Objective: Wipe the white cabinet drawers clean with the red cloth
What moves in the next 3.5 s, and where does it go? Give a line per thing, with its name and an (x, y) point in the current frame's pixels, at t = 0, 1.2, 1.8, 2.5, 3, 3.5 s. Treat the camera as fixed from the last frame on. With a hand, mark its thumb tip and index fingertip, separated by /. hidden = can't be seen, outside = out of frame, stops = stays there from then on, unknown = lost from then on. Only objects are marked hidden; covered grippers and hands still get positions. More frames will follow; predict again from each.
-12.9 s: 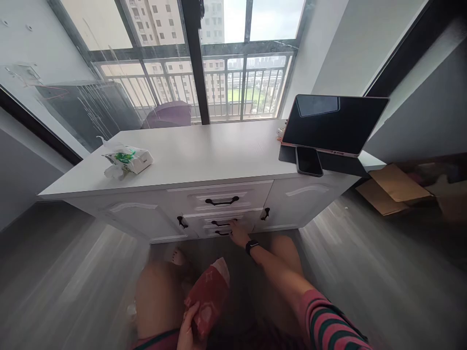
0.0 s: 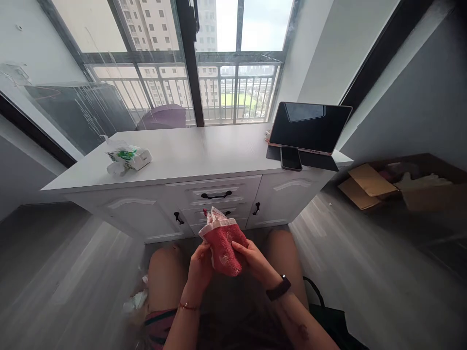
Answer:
red cloth with white trim: (224, 243) (237, 266) (220, 271) (247, 260) (225, 249) (216, 253)
left hand: (209, 241)/(213, 240) (220, 274)/(217, 251) unknown
right hand: (233, 243)/(228, 241) (248, 249)/(245, 239) (245, 256)/(244, 251) (242, 230)/(241, 235) (242, 261)/(234, 253) (238, 235)/(229, 234)

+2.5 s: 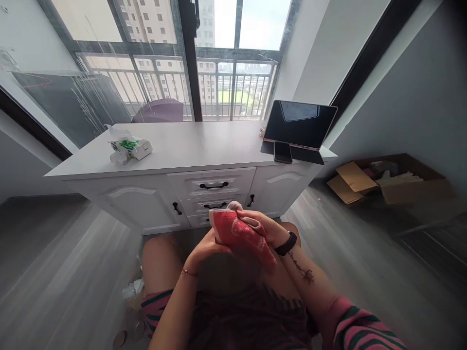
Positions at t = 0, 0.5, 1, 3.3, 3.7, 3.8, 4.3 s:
red cloth with white trim: (241, 236) (222, 229) (214, 233) hidden (175, 241) (178, 237) (214, 181)
white drawer with black handle: (214, 185) (214, 185) (214, 185) (213, 202) (217, 218) (218, 221) (218, 225)
left hand: (232, 253)/(232, 223) (210, 232)/(209, 226) (191, 222)/(192, 217) unknown
right hand: (238, 210)/(236, 215) (237, 238)/(230, 232) (234, 217)/(226, 216) (215, 213)/(213, 208) (218, 232)/(212, 226) (219, 236)/(212, 231) (220, 240)/(213, 233)

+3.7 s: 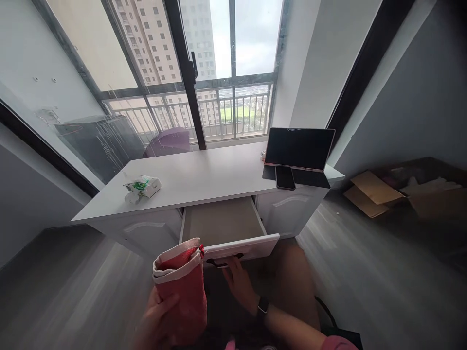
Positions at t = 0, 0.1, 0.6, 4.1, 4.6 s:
red cloth with white trim: (182, 290) (184, 285) (218, 218) (208, 211) (210, 238)
white drawer with black handle: (225, 253) (226, 257) (226, 262) stops
left hand: (179, 286)/(178, 274) (181, 280)/(179, 269) (221, 216)/(226, 216) (208, 212)/(211, 209) (197, 248)/(209, 237)
right hand: (226, 270)/(220, 262) (227, 274)/(220, 268) (229, 279)/(221, 271) (231, 285)/(223, 274) (233, 281)/(223, 271)

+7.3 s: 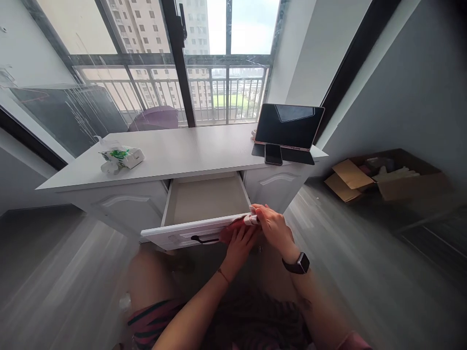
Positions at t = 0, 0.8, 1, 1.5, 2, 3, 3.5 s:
red cloth with white trim: (237, 228) (198, 246) (173, 248) (182, 236) (231, 233) (174, 243) (178, 245)
left hand: (248, 241)/(259, 230) (199, 250)/(211, 237) (171, 257)/(191, 250) (179, 250)/(201, 240) (234, 244)/(246, 233) (187, 254)/(176, 242) (200, 253)/(185, 243)
right hand: (257, 210)/(248, 208) (249, 213)/(248, 215) (249, 213)/(248, 216) (250, 212)/(249, 216) (251, 212)/(249, 215) (250, 214)/(249, 213) (236, 229)/(233, 222)

